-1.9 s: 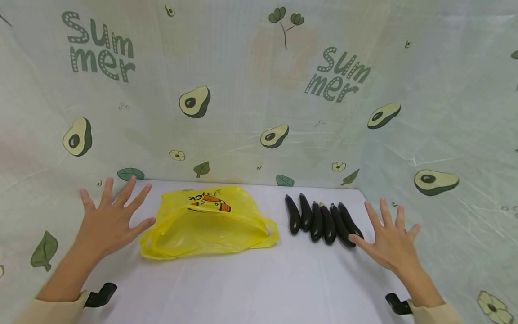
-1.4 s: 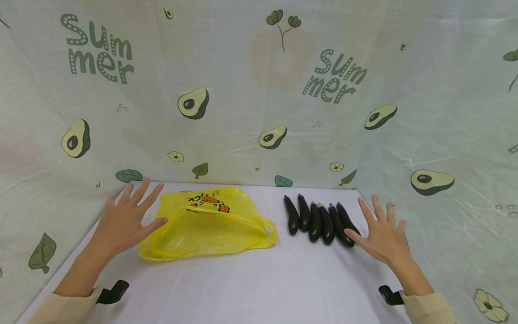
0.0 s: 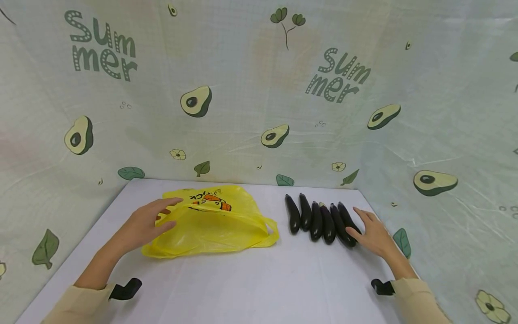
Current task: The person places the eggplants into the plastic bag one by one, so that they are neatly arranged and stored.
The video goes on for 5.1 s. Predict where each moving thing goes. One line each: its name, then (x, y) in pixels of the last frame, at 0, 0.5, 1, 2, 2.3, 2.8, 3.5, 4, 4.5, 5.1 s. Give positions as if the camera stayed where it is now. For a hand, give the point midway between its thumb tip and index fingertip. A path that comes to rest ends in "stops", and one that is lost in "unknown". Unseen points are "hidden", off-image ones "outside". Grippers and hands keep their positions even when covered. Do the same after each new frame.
dark purple eggplant: (348, 220) (348, 220) (348, 220) (349, 220) (349, 220) (351, 214) (310, 210) (286, 219) (271, 227) (257, 239)
left hand: (176, 215) (177, 223) (178, 223) (186, 218) (187, 217) (188, 217) (185, 215) stops
right hand: (355, 221) (357, 224) (356, 225) (357, 229) (359, 229) (359, 224) (321, 224) (298, 234) (283, 240) (268, 252)

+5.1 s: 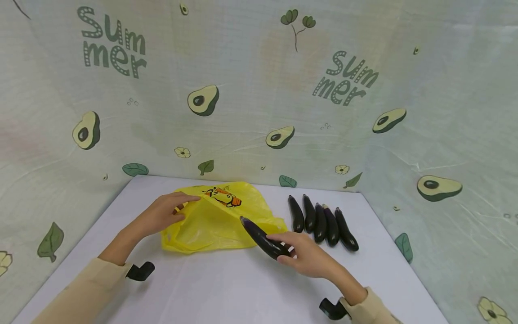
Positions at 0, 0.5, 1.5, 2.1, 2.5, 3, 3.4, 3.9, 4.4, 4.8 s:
dark purple eggplant: (261, 238) (259, 240) (257, 227) (260, 223) (260, 223) (261, 220) (261, 219) stops
right hand: (272, 252) (268, 251) (261, 236) (264, 231) (266, 232) (267, 230) (268, 228) (268, 225) stops

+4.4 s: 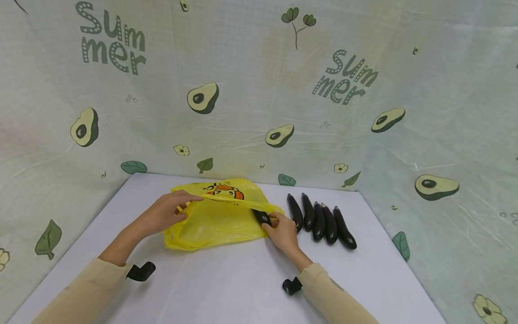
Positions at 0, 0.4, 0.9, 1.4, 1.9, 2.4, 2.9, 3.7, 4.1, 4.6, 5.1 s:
dark purple eggplant: (342, 229) (342, 229) (342, 229) (342, 229) (342, 229) (351, 228) (351, 229) (350, 220) (346, 216) (328, 220) (309, 227)
right hand: (267, 223) (270, 224) (321, 222) (349, 230) (349, 235) (350, 237) (352, 237) (350, 231) (340, 228) (321, 230) (307, 238)

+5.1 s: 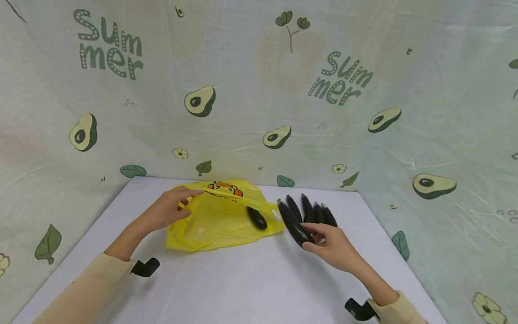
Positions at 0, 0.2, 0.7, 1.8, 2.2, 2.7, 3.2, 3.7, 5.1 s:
dark purple eggplant: (292, 224) (287, 226) (272, 229) (255, 233) (250, 227) (248, 223) (248, 220) (247, 218) (245, 214)
right hand: (304, 239) (299, 240) (282, 243) (264, 246) (257, 239) (253, 233) (252, 230) (253, 229) (251, 224)

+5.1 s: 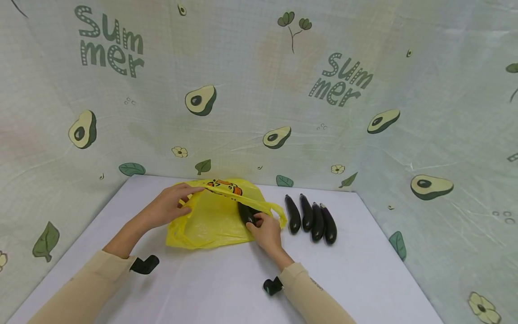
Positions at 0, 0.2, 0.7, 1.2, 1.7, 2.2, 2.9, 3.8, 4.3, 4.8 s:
purple eggplant with pale stem: (329, 224) (329, 224) (329, 224) (329, 224) (329, 224) (332, 221) (333, 222) (311, 213) (292, 219) (272, 230)
right hand: (251, 223) (251, 222) (261, 228) (313, 220) (336, 225) (335, 229) (338, 230) (314, 225) (292, 232) (273, 241)

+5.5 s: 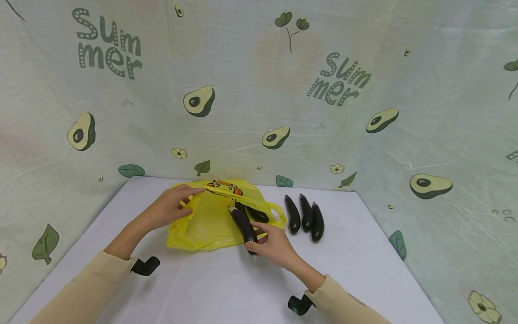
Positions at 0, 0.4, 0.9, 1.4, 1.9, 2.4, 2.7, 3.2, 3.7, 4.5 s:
purple eggplant with pale stem: (245, 228) (236, 225) (233, 222) (235, 221) (234, 220) (233, 216) (233, 213) stops
right hand: (248, 238) (238, 234) (235, 231) (237, 230) (236, 233) (236, 229) (235, 226) (235, 223) (236, 223) (242, 228)

